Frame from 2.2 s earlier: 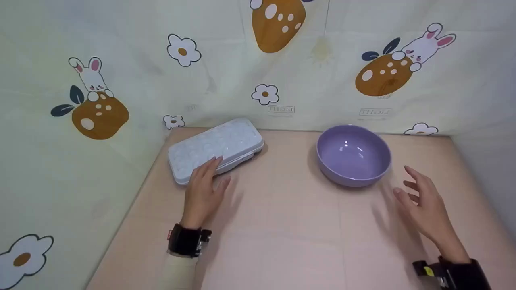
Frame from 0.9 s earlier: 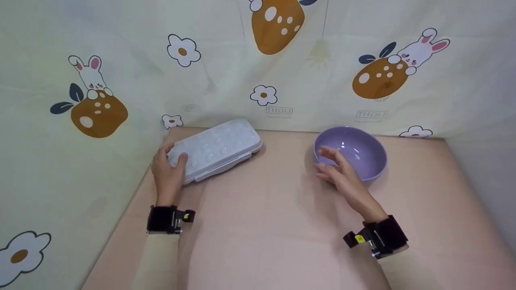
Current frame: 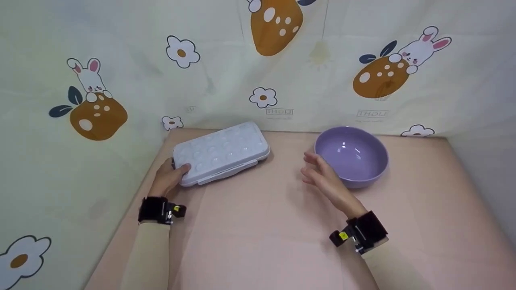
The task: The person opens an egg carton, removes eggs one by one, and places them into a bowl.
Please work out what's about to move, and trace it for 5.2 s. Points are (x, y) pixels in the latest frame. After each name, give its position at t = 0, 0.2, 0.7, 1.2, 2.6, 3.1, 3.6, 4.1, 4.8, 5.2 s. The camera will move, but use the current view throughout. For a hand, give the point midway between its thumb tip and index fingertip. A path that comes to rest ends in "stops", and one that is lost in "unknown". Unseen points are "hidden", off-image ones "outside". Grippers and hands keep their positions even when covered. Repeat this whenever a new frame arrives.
white plastic egg carton: (221, 154) (232, 157) (252, 162) (263, 164) (266, 160) stops
purple bowl: (352, 156) (352, 156) (352, 156) (352, 156) (352, 156) (352, 156) (352, 156) (352, 155) (358, 162) (363, 168)
left hand: (179, 164) (188, 163) (208, 161) (218, 159) (222, 153) (246, 147) (306, 153) (317, 154) (322, 161) (327, 167)
right hand: (301, 163) (299, 165) (299, 173) (303, 173) (307, 173) (338, 170) (392, 148) (384, 160) (387, 168) (393, 174)

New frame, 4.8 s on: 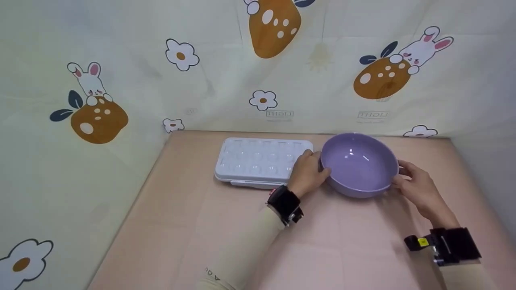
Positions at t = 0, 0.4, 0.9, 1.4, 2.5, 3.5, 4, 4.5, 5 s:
purple bowl: (359, 164) (364, 171) (367, 174) stops
left hand: (322, 163) (327, 169) (330, 172) (310, 174) (249, 177) (250, 172) stops
right hand: (389, 171) (395, 176) (398, 182) (398, 176) (284, 184) (277, 176) stops

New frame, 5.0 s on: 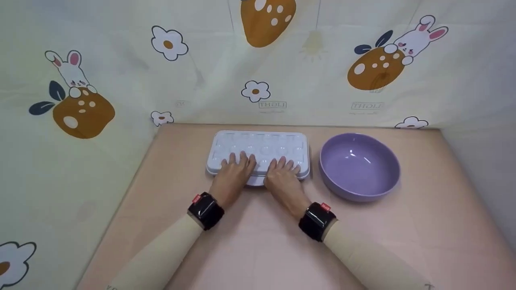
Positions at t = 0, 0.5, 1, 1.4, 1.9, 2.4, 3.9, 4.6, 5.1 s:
white plastic egg carton: (259, 156) (258, 155) (258, 155) (259, 152) (260, 151) (259, 144) (260, 138) stops
left hand: (244, 165) (244, 168) (244, 168) (236, 164) (223, 133) (214, 111) (210, 111) (211, 119) (214, 122)
right hand: (272, 167) (273, 166) (273, 168) (278, 168) (302, 157) (297, 162) (299, 170) stops

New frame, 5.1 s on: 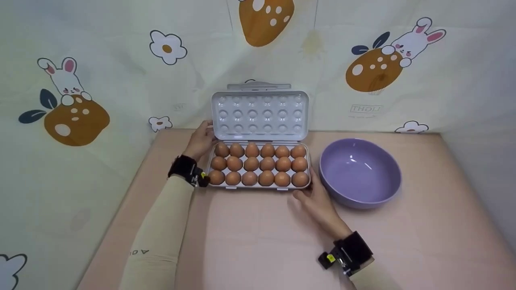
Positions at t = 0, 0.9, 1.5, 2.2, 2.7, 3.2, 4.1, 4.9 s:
brown egg: (300, 180) (300, 180) (300, 180) (300, 180) (301, 181) (299, 179) (316, 161) (331, 166)
left hand: (212, 128) (215, 126) (259, 158) (293, 183) (298, 183) (298, 181) (311, 159) (315, 166)
right hand: (300, 181) (300, 184) (343, 165) (358, 168) (356, 170) (356, 170) (332, 166) (328, 171)

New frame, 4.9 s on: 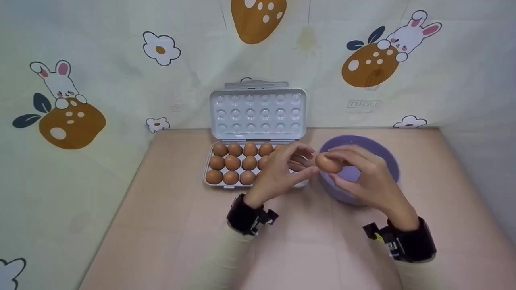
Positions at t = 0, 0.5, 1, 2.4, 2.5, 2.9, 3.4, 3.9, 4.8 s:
brown egg: (329, 163) (357, 150) (365, 153) (366, 174) (366, 174) (367, 176) (367, 183) stops
brown egg: (281, 180) (281, 180) (281, 180) (280, 178) (280, 178) (281, 177) (290, 161) (303, 150) (307, 157)
left hand: (313, 164) (293, 163) (289, 171) (281, 179) (281, 179) (278, 179) (289, 159) (294, 149) (300, 155)
right hand: (326, 168) (354, 156) (361, 160) (361, 177) (361, 177) (357, 175) (348, 161) (319, 155) (306, 162)

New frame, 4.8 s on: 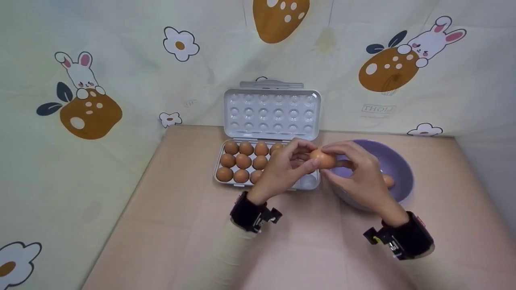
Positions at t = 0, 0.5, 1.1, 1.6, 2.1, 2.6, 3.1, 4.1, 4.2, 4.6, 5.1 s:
brown egg: (322, 159) (338, 152) (362, 147) (369, 162) (370, 176) (367, 176) (366, 175) hidden hidden hidden hidden
left hand: (315, 157) (306, 153) (301, 158) (297, 159) (297, 160) (296, 161) (294, 162) (276, 174) stops
right hand: (320, 164) (335, 158) (357, 154) (365, 169) (364, 177) (361, 177) (357, 170) (332, 167) (330, 168) (325, 172) (323, 173)

